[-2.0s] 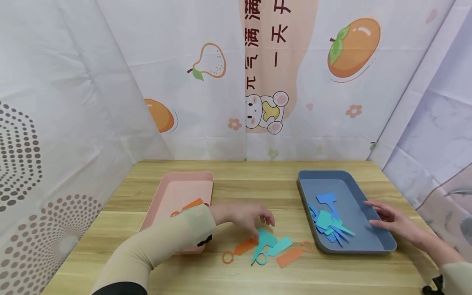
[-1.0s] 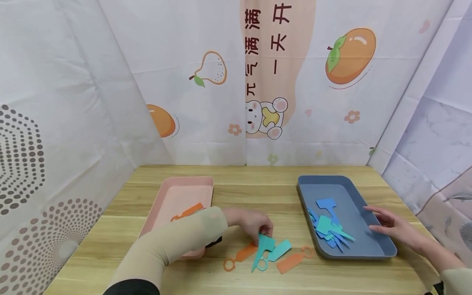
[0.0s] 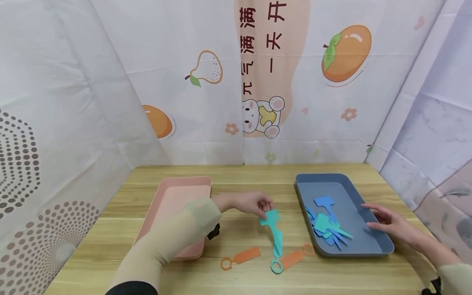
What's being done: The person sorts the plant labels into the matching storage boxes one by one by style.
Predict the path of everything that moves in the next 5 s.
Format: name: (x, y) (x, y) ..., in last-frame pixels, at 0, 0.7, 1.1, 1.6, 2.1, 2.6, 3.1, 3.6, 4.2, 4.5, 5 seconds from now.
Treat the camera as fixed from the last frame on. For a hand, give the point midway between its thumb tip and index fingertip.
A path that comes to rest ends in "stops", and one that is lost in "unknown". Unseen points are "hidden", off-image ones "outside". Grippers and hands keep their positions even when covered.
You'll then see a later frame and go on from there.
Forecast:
teal T-shaped plant label: (273, 225) (320, 200) (331, 208) (327, 215) (327, 219) stops
left hand: (269, 219) (314, 196) (326, 201) (322, 209) (317, 201) (289, 212) (279, 241) (278, 242) (274, 243) stops

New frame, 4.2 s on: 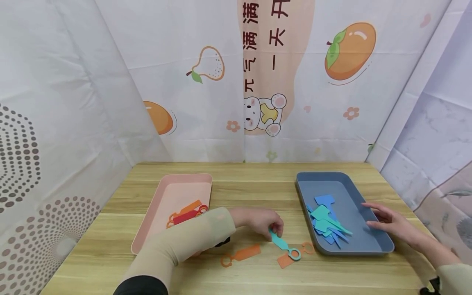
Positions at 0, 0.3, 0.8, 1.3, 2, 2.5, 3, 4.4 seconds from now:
teal ring plant label: (283, 244) (280, 248) (281, 247) (279, 246) (268, 225) (233, 202) (191, 197) (185, 216)
left hand: (274, 241) (274, 241) (273, 241) (272, 239) (256, 220) (221, 202) (181, 198) (177, 210)
right hand: (367, 214) (366, 214) (367, 214) (366, 215) (364, 206) (315, 192) (248, 199) (200, 218)

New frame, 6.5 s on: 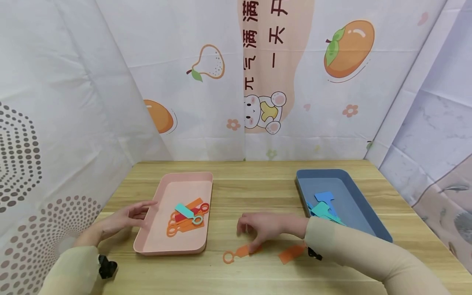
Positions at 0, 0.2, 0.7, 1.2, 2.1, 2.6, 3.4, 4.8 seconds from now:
orange ring plant label: (243, 251) (243, 251) (243, 252) (243, 251) (211, 205) (192, 210) (189, 225) (186, 227)
right hand: (242, 246) (244, 253) (247, 254) (246, 250) (215, 202) (194, 209) (188, 213) (283, 247)

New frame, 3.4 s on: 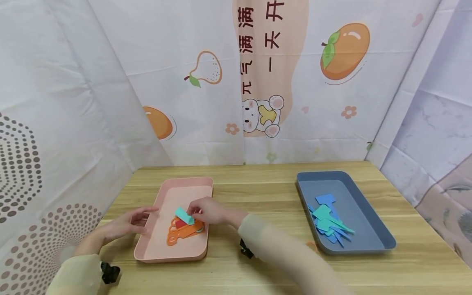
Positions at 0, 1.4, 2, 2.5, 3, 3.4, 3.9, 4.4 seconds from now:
orange ring plant label: (311, 246) (311, 246) (298, 259) (296, 261) (276, 244) (243, 217) (198, 208) (184, 227)
right hand: (188, 218) (284, 251) (293, 262) (294, 262) (272, 241) (238, 214) (196, 209) (183, 226)

